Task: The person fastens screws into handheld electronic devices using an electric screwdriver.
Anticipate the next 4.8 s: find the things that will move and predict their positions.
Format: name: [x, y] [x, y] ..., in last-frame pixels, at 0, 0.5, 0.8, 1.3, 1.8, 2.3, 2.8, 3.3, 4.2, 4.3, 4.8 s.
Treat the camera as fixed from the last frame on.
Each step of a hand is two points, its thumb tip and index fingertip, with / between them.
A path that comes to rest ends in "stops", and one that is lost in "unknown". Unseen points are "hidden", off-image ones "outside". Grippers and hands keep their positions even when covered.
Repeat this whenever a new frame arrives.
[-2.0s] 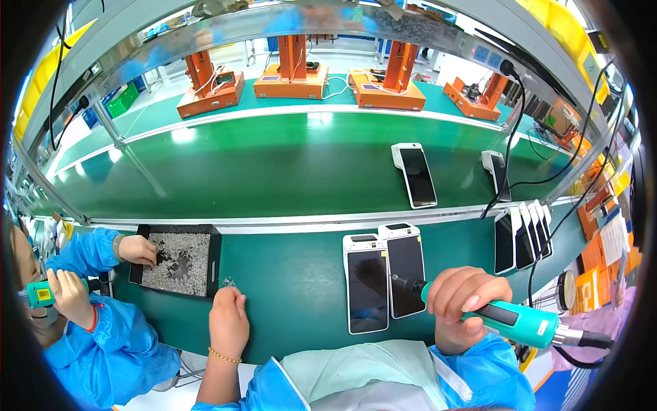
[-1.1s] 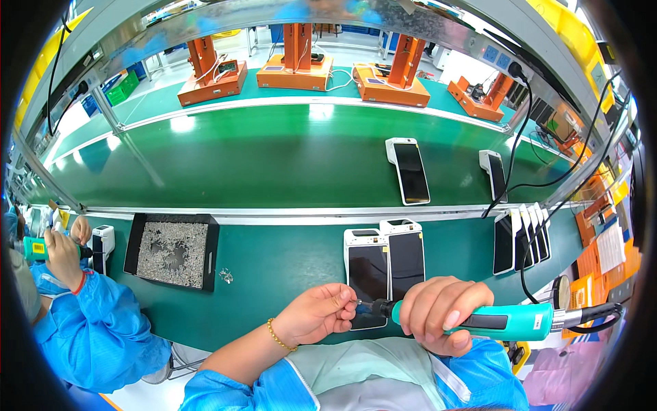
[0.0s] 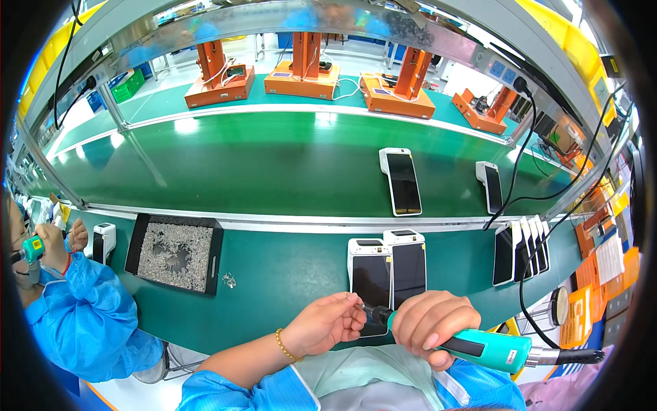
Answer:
teal electric screwdriver: [464, 343] [473, 291] [451, 264] [440, 263] [433, 266] [430, 254] [513, 309] [536, 363] [539, 383] [537, 385] [523, 381]
white handheld terminal with black screen: [371, 285] [371, 285] [371, 285] [371, 285] [371, 285] [371, 285] [367, 287] [399, 267] [485, 246] [490, 250] [486, 244]
left hand: [350, 295]/[361, 305] [368, 322]/[373, 304] [364, 342]/[384, 309] unknown
right hand: [435, 365]/[432, 340] [432, 298]/[441, 279] [408, 270]/[418, 254] [397, 265]/[405, 251] [392, 267]/[400, 254] [383, 259]/[393, 248] [485, 311]/[496, 290] [520, 357]/[528, 347] [530, 378]/[535, 367] [526, 377]/[532, 371] [510, 366]/[512, 366]

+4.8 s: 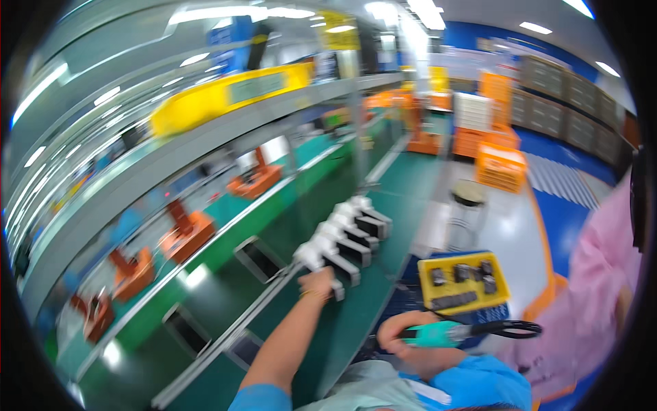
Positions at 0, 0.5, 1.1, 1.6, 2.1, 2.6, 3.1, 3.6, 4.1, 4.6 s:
teal electric screwdriver: [423, 335] [399, 328] [321, 354] [282, 369] [279, 374] [273, 375] [270, 377] [219, 385] [197, 386] [198, 392]
white handheld terminal with black screen: [244, 350] [244, 350] [255, 381] [245, 401] stops
left hand: [327, 270]/[309, 282] [305, 343]/[273, 314] [246, 382]/[227, 366] outside outside outside outside outside outside outside
right hand: [383, 346]/[387, 343] [375, 338]/[379, 323] [301, 362]/[306, 346] [265, 378]/[268, 364] [264, 384]/[264, 372] [259, 387]/[260, 372] [258, 388]/[256, 375] [217, 404]/[213, 389] [206, 408]/[193, 397] outside/[195, 405]

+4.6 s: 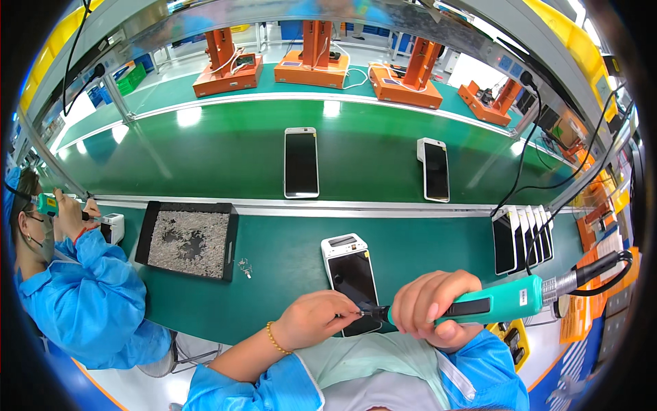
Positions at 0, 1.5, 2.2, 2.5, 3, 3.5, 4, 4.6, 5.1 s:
teal electric screwdriver: [472, 305] [436, 257] [431, 249] [432, 250] [432, 257] [505, 273] [518, 282] [519, 293] [508, 296]
left hand: [357, 318]/[352, 314] [357, 333]/[375, 303] [355, 332]/[377, 302] [355, 331]/[377, 302] [361, 317]/[374, 303] [331, 316]/[335, 307] [256, 280]/[252, 275] [264, 275]/[261, 272] [327, 294]/[331, 288]
right hand: [437, 337]/[435, 314] [396, 267]/[406, 247] [392, 260]/[402, 243] [393, 260]/[404, 245] [386, 261]/[399, 258] [512, 291]/[513, 260] [520, 310]/[523, 279] [511, 315]/[515, 287] [488, 321]/[494, 290]

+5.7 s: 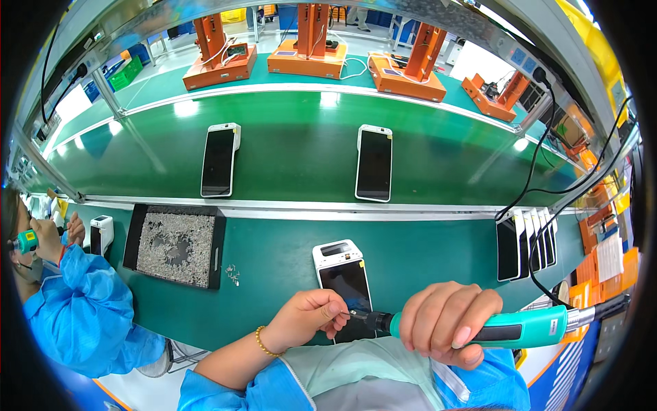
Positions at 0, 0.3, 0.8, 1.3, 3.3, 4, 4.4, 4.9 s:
teal electric screwdriver: [488, 329] [484, 332] [470, 345] [465, 325] [412, 289] [413, 290] [414, 294] [407, 291]
left hand: [335, 303]/[343, 312] [336, 305]/[343, 315] [330, 306]/[335, 320] [323, 286]/[326, 284] unknown
right hand: [473, 360]/[464, 336] [469, 361]/[460, 338] [433, 375]/[428, 353] [435, 347]/[432, 323] [365, 297]/[376, 278] [365, 297]/[375, 279] [364, 300]/[379, 288] [352, 288]/[366, 283]

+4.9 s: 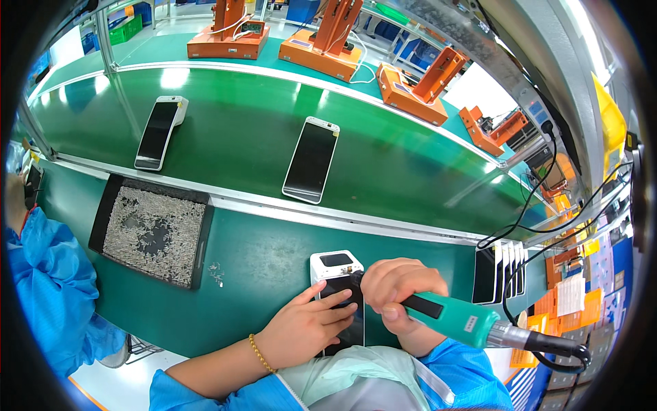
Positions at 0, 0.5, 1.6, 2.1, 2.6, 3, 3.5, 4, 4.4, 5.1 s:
teal electric screwdriver: [431, 310] [528, 327] [524, 317] [521, 324] [499, 339] [488, 348] [500, 349] [495, 348] [488, 346] [468, 318]
left hand: [337, 345]/[348, 324] [318, 340]/[325, 324] [212, 286]/[211, 283] [219, 284]/[218, 282] [259, 296]/[266, 294] [294, 309]/[301, 301] [327, 329]/[334, 305] [332, 335]/[341, 308] [332, 335]/[343, 314] [318, 330]/[327, 315]
right hand: [375, 305]/[389, 301] [532, 342]/[537, 308] [523, 333]/[524, 308] [518, 339]/[519, 315] [484, 356]/[485, 324] [475, 365]/[475, 332] [484, 367]/[481, 344] [474, 365]/[472, 348] [464, 363]/[464, 346] [442, 329]/[443, 306]

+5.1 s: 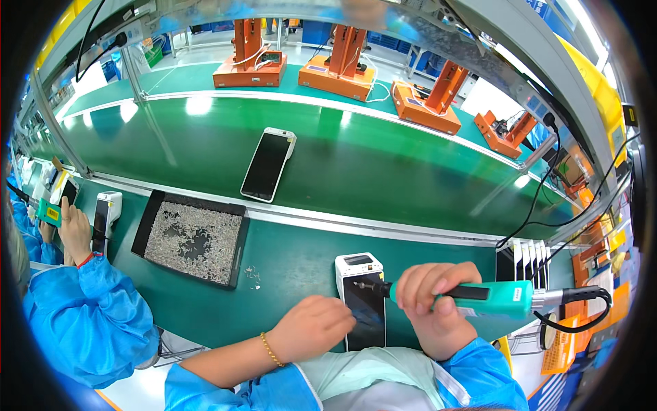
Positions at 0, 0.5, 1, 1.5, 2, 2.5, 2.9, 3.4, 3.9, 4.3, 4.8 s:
teal electric screwdriver: [464, 296] [426, 280] [426, 278] [427, 276] [422, 280] [416, 298] [420, 279] [530, 359] [532, 401] [529, 407] [525, 401]
white handheld terminal with black screen: [362, 301] [362, 301] [362, 301] [362, 301] [362, 301] [362, 301] [362, 301] [350, 302] [470, 277] [480, 259] [478, 259]
left hand: [341, 326]/[349, 311] [353, 345]/[369, 321] stops
right hand: [440, 305]/[441, 286] [386, 289]/[396, 269] [388, 286]/[398, 268] [389, 286]/[399, 267] [384, 292]/[395, 270] [368, 296]/[384, 296] [389, 293]/[397, 275] [517, 363]/[524, 345] [526, 399]/[529, 389] [526, 403]/[527, 395] [521, 399]/[524, 388]

